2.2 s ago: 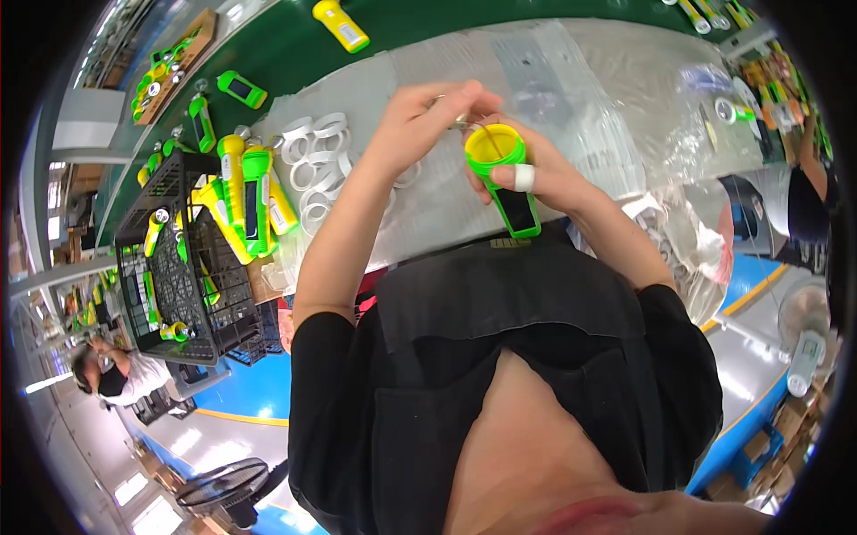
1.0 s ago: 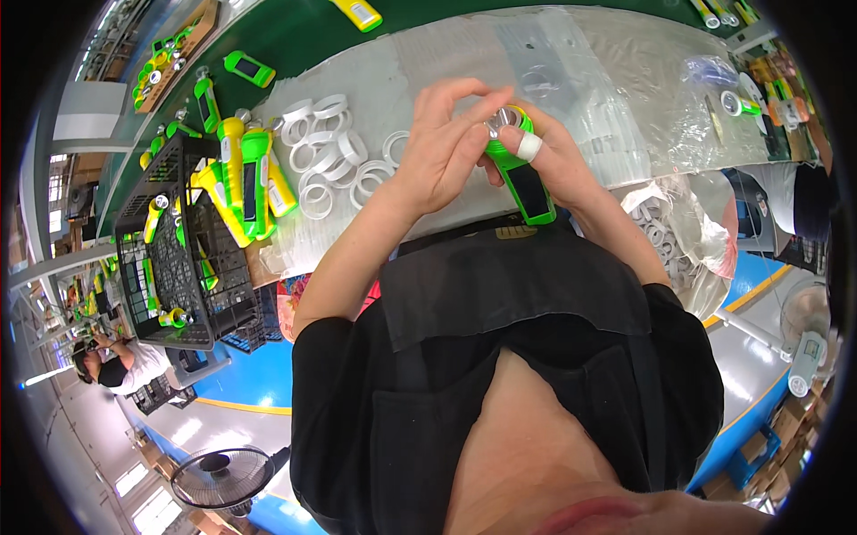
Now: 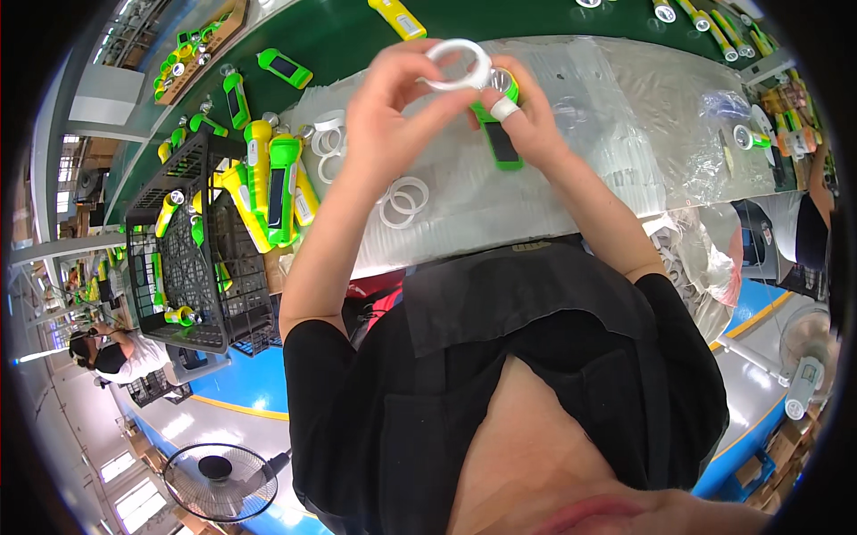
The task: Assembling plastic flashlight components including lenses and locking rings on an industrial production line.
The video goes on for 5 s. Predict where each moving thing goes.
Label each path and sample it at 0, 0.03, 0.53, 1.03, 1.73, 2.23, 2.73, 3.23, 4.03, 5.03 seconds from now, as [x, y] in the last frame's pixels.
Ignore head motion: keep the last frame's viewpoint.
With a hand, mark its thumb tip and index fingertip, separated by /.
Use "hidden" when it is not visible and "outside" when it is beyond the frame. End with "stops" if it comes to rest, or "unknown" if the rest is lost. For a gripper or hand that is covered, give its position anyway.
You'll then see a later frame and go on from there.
green and yellow flashlight: [499, 127] [501, 126] [511, 128] [521, 130] [524, 135] [529, 130] [504, 11] outside hidden hidden
green and yellow flashlight: [398, 17] [398, 17] [398, 17] [398, 17] [398, 17] [398, 17] [398, 17] outside [549, 165] [659, 188]
white plastic locking ring: [457, 66] [470, 71] [500, 82] [533, 84] [535, 84] [554, 86] outside outside hidden hidden
left hand: [459, 91]/[445, 66] [472, 97]/[460, 73] [504, 119]/[503, 84] [539, 121]/[534, 85] [545, 113]/[534, 81] [543, 137]/[532, 48] [501, 29]/outside outside [523, 124]/[544, 109] [562, 128]/[556, 95]
right hand: [481, 92]/[475, 66] [480, 93]/[473, 65] [511, 100]/[501, 53] [551, 112]/[545, 69] [552, 93]/[548, 51] [547, 102]/[556, 69] outside [413, 19]/outside [519, 116]/[501, 104] [641, 140]/[611, 123]

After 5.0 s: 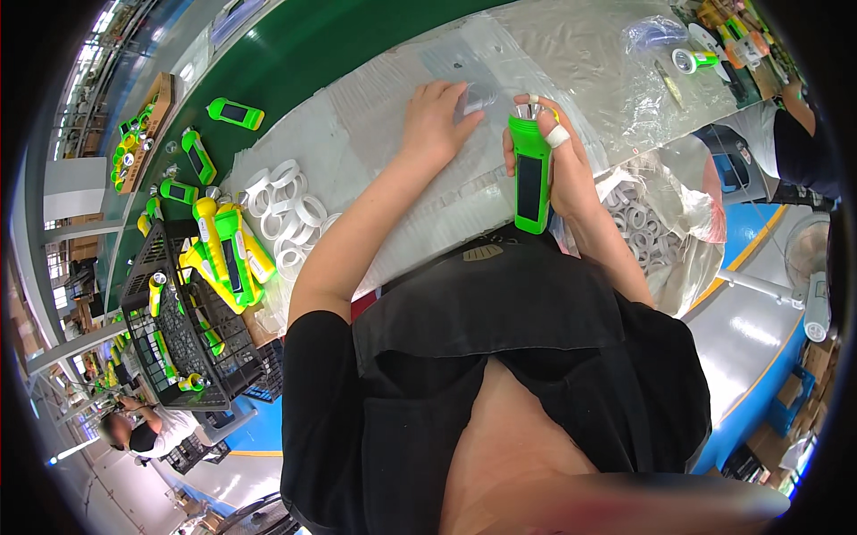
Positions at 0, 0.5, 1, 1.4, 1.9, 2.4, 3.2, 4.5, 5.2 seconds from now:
green and yellow flashlight: [530, 171] [470, 191] [357, 219] [330, 223] [338, 178] [393, 168] [408, 171] [362, 241] [339, 196]
left hand: [478, 117]/[462, 85] [446, 147]/[459, 109] [368, 156]/[389, 114] [350, 178]/[352, 123] [356, 165]/[350, 120] [349, 143]/[385, 130] [387, 131]/[413, 126] [390, 177]/[393, 142] [378, 137]/[386, 109]
right hand: [546, 106]/[513, 97] [462, 135]/[444, 119] [381, 138]/[369, 132] [363, 161]/[345, 140] [368, 182]/[364, 119] [421, 177]/[417, 121] [428, 180]/[418, 124] [376, 165]/[362, 155] [371, 173]/[348, 136]

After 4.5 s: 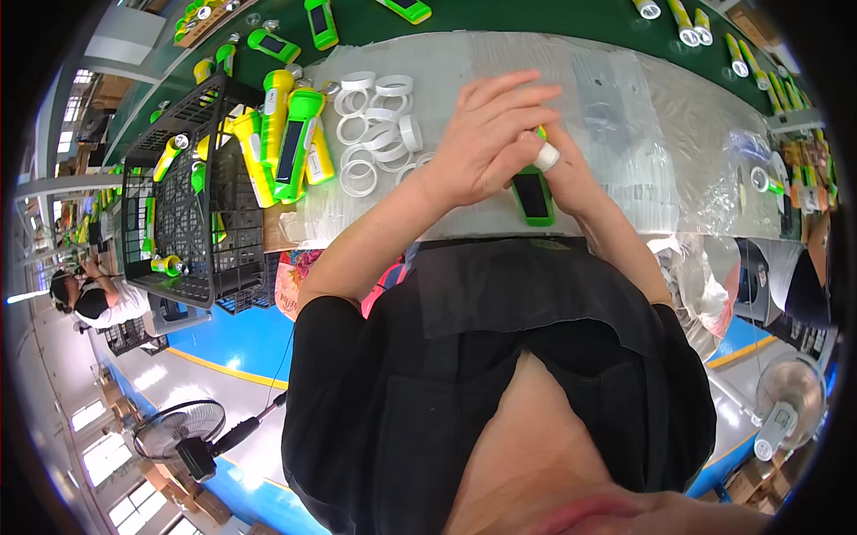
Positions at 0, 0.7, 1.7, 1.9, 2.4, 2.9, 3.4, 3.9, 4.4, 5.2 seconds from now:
green and yellow flashlight: [532, 185] [526, 139] [546, 138] [546, 139] [558, 171] [554, 191] [550, 188] [541, 191] [526, 116] [532, 118]
left hand: [538, 142]/[553, 114] [551, 102]/[545, 82] [530, 136]/[530, 97] [528, 138]/[531, 97] [533, 144]/[553, 101] [533, 161]/[549, 125] [544, 178]/[558, 131] [538, 141]/[562, 119] [412, 79]/[403, 42] [523, 101]/[514, 72]
right hand: [523, 124]/[501, 108] [518, 129]/[500, 83] [523, 155]/[540, 103] [523, 156]/[539, 107] [533, 150]/[524, 123] [544, 161]/[515, 126] [545, 151]/[514, 127] [540, 133]/[511, 121] [522, 80]/[510, 57] [543, 75]/[519, 44]

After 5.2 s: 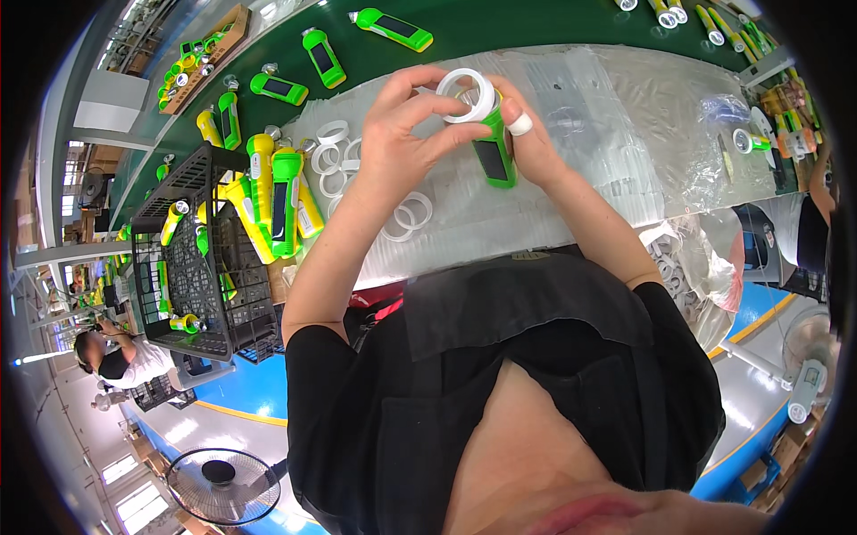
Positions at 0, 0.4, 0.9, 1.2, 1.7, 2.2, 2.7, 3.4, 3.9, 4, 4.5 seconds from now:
green and yellow flashlight: [491, 144] [506, 147] [514, 154] [510, 156] [528, 147] outside outside hidden hidden hidden hidden
green and yellow flashlight: [394, 28] [394, 28] [394, 28] [394, 28] [394, 28] [394, 28] [420, 30] [526, 209] [600, 213] [600, 213] [542, 235]
white plastic locking ring: [465, 96] [508, 102] [527, 107] [519, 103] [555, 130] outside outside hidden hidden hidden hidden
left hand: [479, 130]/[463, 105] [509, 142]/[494, 105] [541, 143]/[513, 106] [536, 138]/[502, 105] [535, 200]/[536, 103] [441, 20]/outside [371, 25]/[386, 15] [509, 148]/[523, 140] [564, 130]/[550, 97] [559, 127]/[553, 96] [522, 190]/[544, 166]
right hand: [492, 100]/[467, 73] [526, 116]/[515, 72] [549, 133]/[541, 94] [522, 116]/[551, 87] [555, 150]/[535, 92] outside [402, 35]/outside [505, 157]/[484, 148] [605, 154]/[578, 139] [607, 157]/[577, 139] [525, 185]/[504, 175]

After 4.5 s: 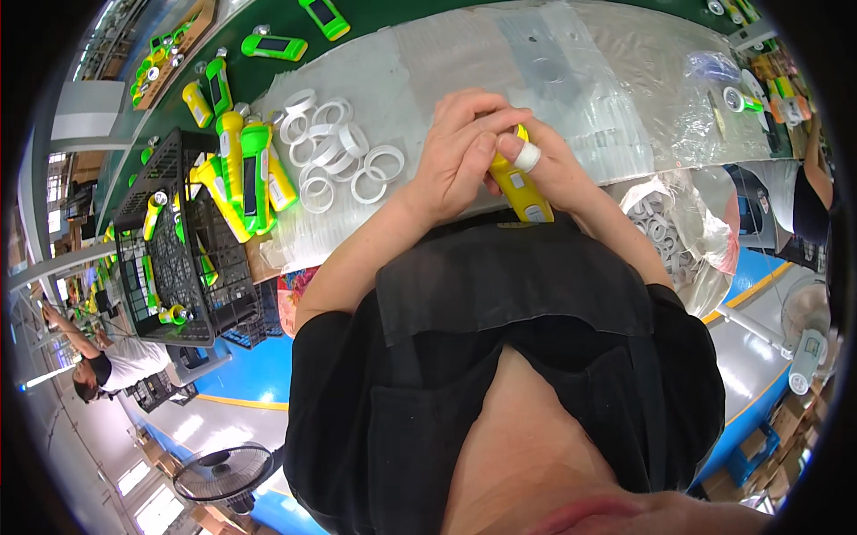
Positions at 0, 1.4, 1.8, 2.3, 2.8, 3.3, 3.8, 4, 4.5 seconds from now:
green and yellow flashlight: [520, 182] [482, 103] [493, 108] [494, 112] [494, 108] [483, 35] outside outside outside
green and yellow flashlight: [324, 13] [324, 13] [324, 13] [324, 13] [324, 13] [324, 13] [324, 13] outside outside
white plastic locking ring: [384, 163] [462, 51] [499, 58] [500, 57] [503, 51] [512, 10] outside outside outside
left hand: [495, 138]/[519, 113] [473, 90]/[465, 54] [510, 98]/[492, 58] [514, 83]/[491, 48] [516, 85]/[499, 49] [486, 77]/[488, 16] outside outside outside
right hand: [499, 133]/[477, 126] [492, 54]/[482, 14] [526, 87]/[499, 44] [504, 65]/[512, 35] [502, 53]/[510, 31] [503, 9]/outside outside outside [392, 9]/outside

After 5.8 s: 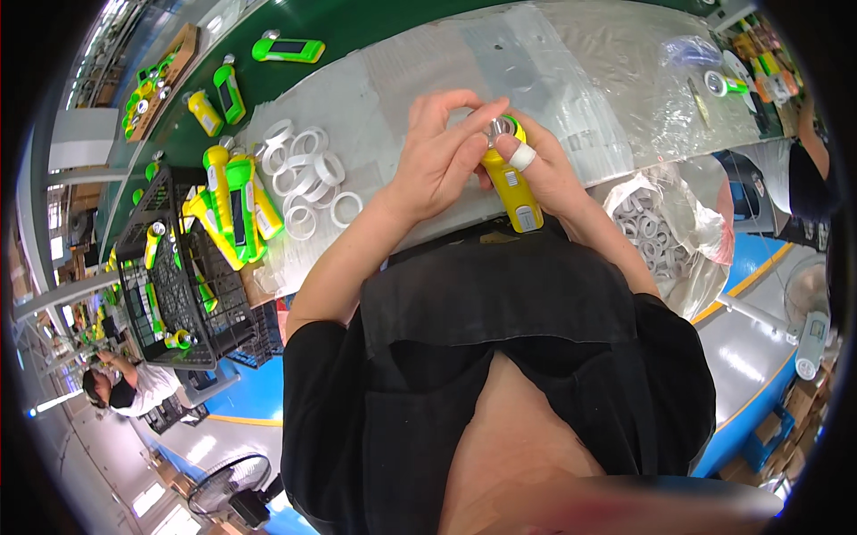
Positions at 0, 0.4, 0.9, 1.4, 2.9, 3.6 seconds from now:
green and yellow flashlight: [513, 181] [436, 194] [400, 128] [421, 125] [435, 146] [432, 126]
white plastic locking ring: [345, 209] [345, 209] [353, 188] [404, 78] [457, 72] [433, 80]
left hand: [482, 140]/[502, 103] [424, 141]/[446, 109] [368, 204]/[358, 195] [422, 110]/[405, 82] [482, 101]/[452, 67] [463, 102]/[429, 67]
right hand: [494, 132]/[474, 122] [431, 127]/[413, 124] [405, 93]/[395, 70] [422, 91]/[401, 65] [469, 111]/[473, 53] [430, 138]/[443, 89]

